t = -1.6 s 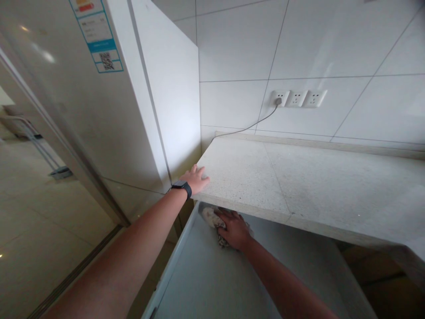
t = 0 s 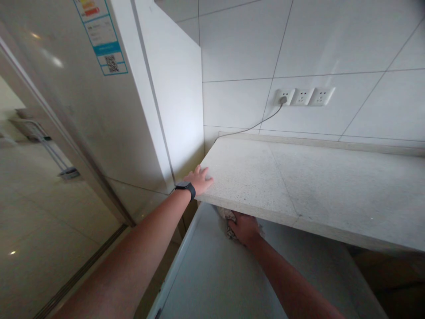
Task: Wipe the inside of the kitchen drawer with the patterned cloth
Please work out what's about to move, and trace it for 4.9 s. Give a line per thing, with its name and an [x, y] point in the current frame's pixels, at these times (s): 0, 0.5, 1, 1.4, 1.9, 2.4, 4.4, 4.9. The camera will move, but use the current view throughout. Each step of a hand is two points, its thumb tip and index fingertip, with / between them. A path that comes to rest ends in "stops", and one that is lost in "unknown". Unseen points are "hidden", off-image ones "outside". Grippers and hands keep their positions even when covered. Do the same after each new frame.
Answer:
patterned cloth: [229, 221] [192, 299] [230, 221] [196, 289] [165, 303] [165, 301] [177, 307] [183, 312]
right hand: [230, 222]/[229, 208] outside [232, 215]/[234, 205] [206, 311]/[190, 274] outside outside outside unknown

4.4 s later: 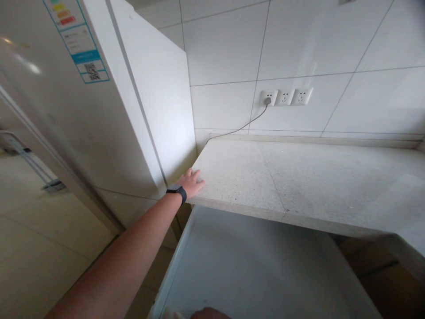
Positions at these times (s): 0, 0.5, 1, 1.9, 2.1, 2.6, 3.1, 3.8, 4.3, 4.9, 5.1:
patterned cloth: [173, 315] outside outside [198, 316] [212, 256] [205, 254] [212, 231] [208, 242] [191, 278] [182, 299] [184, 297]
left hand: [204, 181]/[199, 171] [204, 181]/[199, 171] [204, 181]/[199, 171] [204, 181]/[199, 171] [204, 181]/[199, 171] [204, 181]/[199, 171] [204, 181]/[200, 171] [211, 186]/[213, 177] stops

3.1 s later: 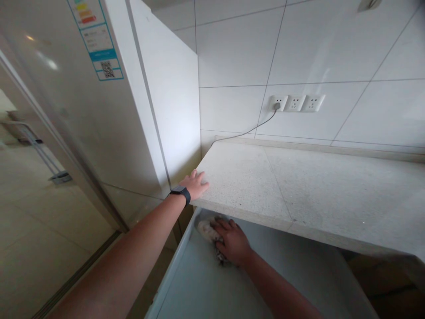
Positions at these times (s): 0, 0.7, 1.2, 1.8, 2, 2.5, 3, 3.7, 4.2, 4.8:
patterned cloth: [214, 236] [209, 246] [191, 283] [180, 304] [182, 303] [191, 292] [203, 264] [215, 234] [211, 225] outside
left hand: [208, 183]/[204, 173] [215, 190]/[218, 180] stops
right hand: [218, 247]/[210, 226] [215, 257]/[205, 235] [201, 309]/[188, 272] outside/[181, 305] outside/[182, 297] [200, 318]/[189, 282] unknown

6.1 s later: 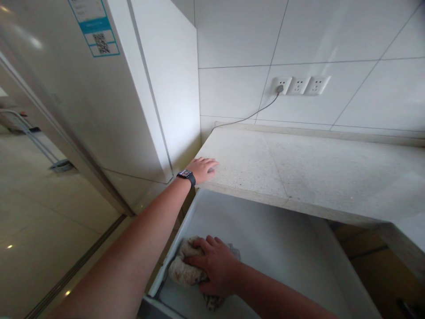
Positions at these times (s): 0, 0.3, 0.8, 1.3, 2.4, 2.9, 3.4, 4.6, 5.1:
patterned cloth: [194, 269] [194, 269] [193, 267] [193, 268] [228, 222] [235, 250] stops
right hand: [199, 294]/[183, 261] [199, 295]/[184, 262] [199, 292]/[184, 260] [199, 292]/[185, 261] [231, 231]/[224, 212] [240, 267]/[225, 238] stops

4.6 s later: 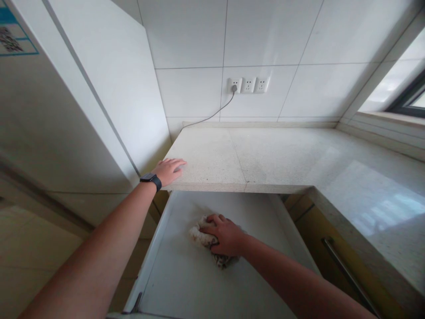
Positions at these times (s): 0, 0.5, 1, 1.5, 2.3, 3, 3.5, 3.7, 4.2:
patterned cloth: [209, 239] [209, 240] [209, 238] [208, 238] [208, 239] [208, 239] [210, 223] [196, 242] [202, 228]
right hand: [213, 253]/[200, 231] [212, 253]/[199, 231] [212, 254]/[199, 231] [212, 253]/[199, 231] [213, 252]/[200, 230] [211, 252]/[199, 231] [211, 229]/[204, 212] [201, 254]/[189, 233] [202, 238]/[195, 219]

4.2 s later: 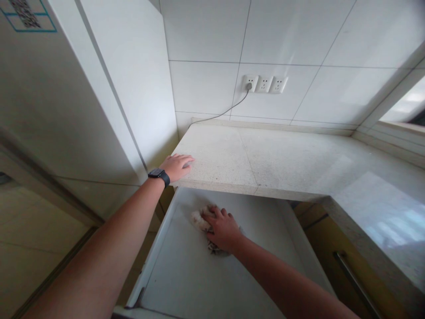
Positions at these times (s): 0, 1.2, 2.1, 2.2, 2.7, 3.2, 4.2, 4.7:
patterned cloth: [208, 228] [207, 230] [207, 229] [207, 230] [207, 229] [203, 236] [212, 229] [212, 228]
right hand: [207, 237]/[200, 217] [207, 238]/[201, 219] [207, 239]/[201, 219] [207, 238]/[202, 219] [207, 238]/[202, 218] [207, 250]/[196, 228] [214, 237]/[206, 217] [214, 238]/[206, 217]

